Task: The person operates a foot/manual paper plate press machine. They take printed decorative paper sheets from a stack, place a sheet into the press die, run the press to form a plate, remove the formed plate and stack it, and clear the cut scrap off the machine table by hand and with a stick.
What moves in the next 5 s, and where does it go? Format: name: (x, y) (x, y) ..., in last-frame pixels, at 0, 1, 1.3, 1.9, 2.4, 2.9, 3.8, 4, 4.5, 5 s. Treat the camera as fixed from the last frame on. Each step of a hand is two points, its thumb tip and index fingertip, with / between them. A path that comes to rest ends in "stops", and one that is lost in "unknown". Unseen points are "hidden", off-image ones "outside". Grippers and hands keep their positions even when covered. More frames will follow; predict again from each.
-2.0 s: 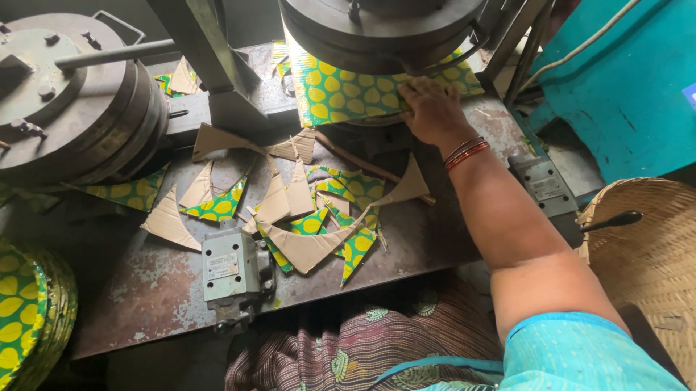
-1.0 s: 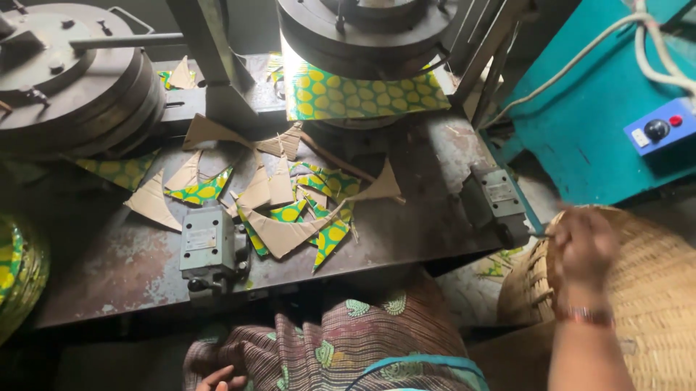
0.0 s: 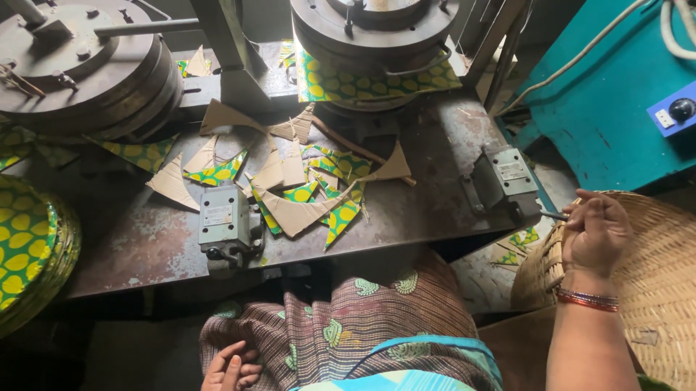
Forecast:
black-handled valve lever: hidden hidden hidden hidden (243, 281) (246, 255) (259, 218) (260, 219) (249, 225) (253, 227)
cardboard trim scrap: hidden hidden hidden hidden hidden hidden (63, 141) (55, 143) (228, 160) (244, 148)
left hand: (236, 356)/(241, 344) (237, 357)/(242, 345) (237, 358)/(242, 346) (237, 354)/(243, 341) (248, 359)/(253, 344) (240, 372)/(246, 355) (41, 150)/(62, 143) (36, 159)/(59, 146) (179, 255)/(169, 224) (171, 184)/(163, 171)
right hand: (598, 200)/(584, 199) (603, 201)/(588, 199) (604, 203)/(589, 201) (607, 196)/(594, 195) (360, 197)/(336, 183) (190, 236)/(188, 213) (203, 220)/(204, 208) (200, 223)/(202, 210) (188, 230)/(195, 220) (192, 232)/(201, 226)

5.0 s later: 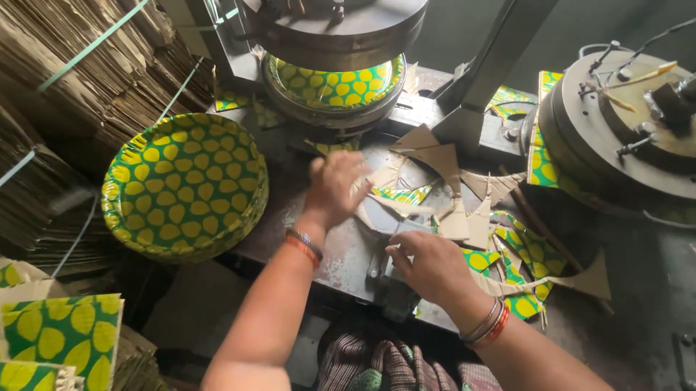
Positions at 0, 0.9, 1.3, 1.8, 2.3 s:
black-handled valve lever: (405, 257) (391, 302) (401, 304) (417, 283) (408, 281)
leaf-print paper plate: (334, 83) (282, 169) (204, 180) (215, 177) (215, 177)
left hand: (372, 188)/(369, 171) (297, 255)/(309, 238) (240, 235)/(236, 225) outside outside
right hand: (389, 252)/(393, 247) (380, 315)/(376, 298) (385, 308)/(383, 299) (402, 298)/(400, 287) (395, 305)/(392, 289)

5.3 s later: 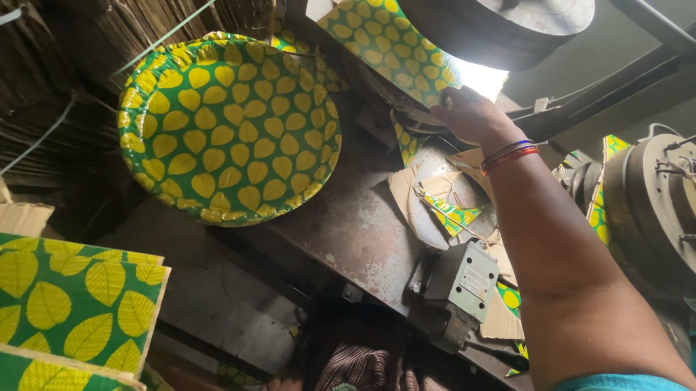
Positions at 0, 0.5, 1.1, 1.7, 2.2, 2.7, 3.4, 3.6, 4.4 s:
black-handled valve lever: hidden hidden outside outside outside outside outside outside (482, 344)
green and yellow leaf-print sheet: (402, 49) (427, 89) (427, 89) (427, 89) (427, 89) (427, 89) hidden hidden hidden
right hand: (433, 108)/(443, 104) (469, 315)/(450, 285) outside outside outside outside outside outside (472, 332)/(474, 313)

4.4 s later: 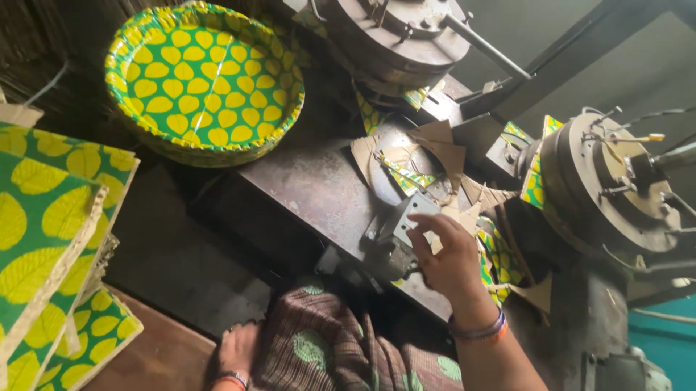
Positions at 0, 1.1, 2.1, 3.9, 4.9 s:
black-handled valve lever: (419, 241) (387, 261) (372, 295) hidden hidden
left hand: (253, 334)/(256, 318) (250, 329)/(253, 315) (249, 324)/(255, 313) (238, 316)/(239, 309) (538, 288)/(560, 252)
right hand: (411, 232)/(413, 217) (388, 273)/(379, 249) (367, 315)/(362, 293) (677, 377)/(675, 383) outside

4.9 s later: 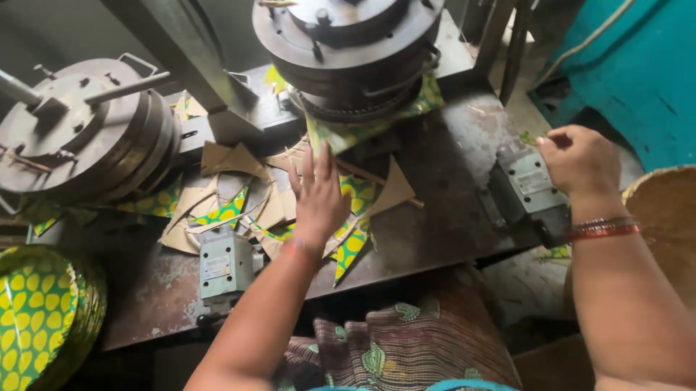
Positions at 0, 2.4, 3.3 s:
black-handled valve lever: (565, 147) (594, 199) hidden
leaf-print trim scrap: (348, 133) (315, 187) (315, 187)
left hand: (346, 195)/(328, 155) (199, 379)/(201, 363) (195, 366)/(185, 347)
right hand: (541, 140)/(551, 138) (391, 60)/(395, 74) (328, 201)/(317, 195)

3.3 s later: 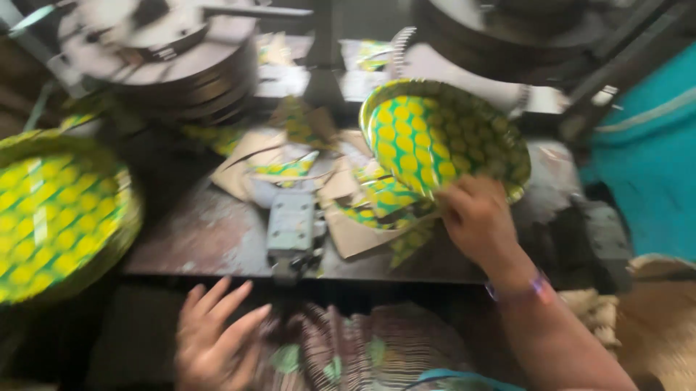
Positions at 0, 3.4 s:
right hand: (443, 204)/(437, 195) outside

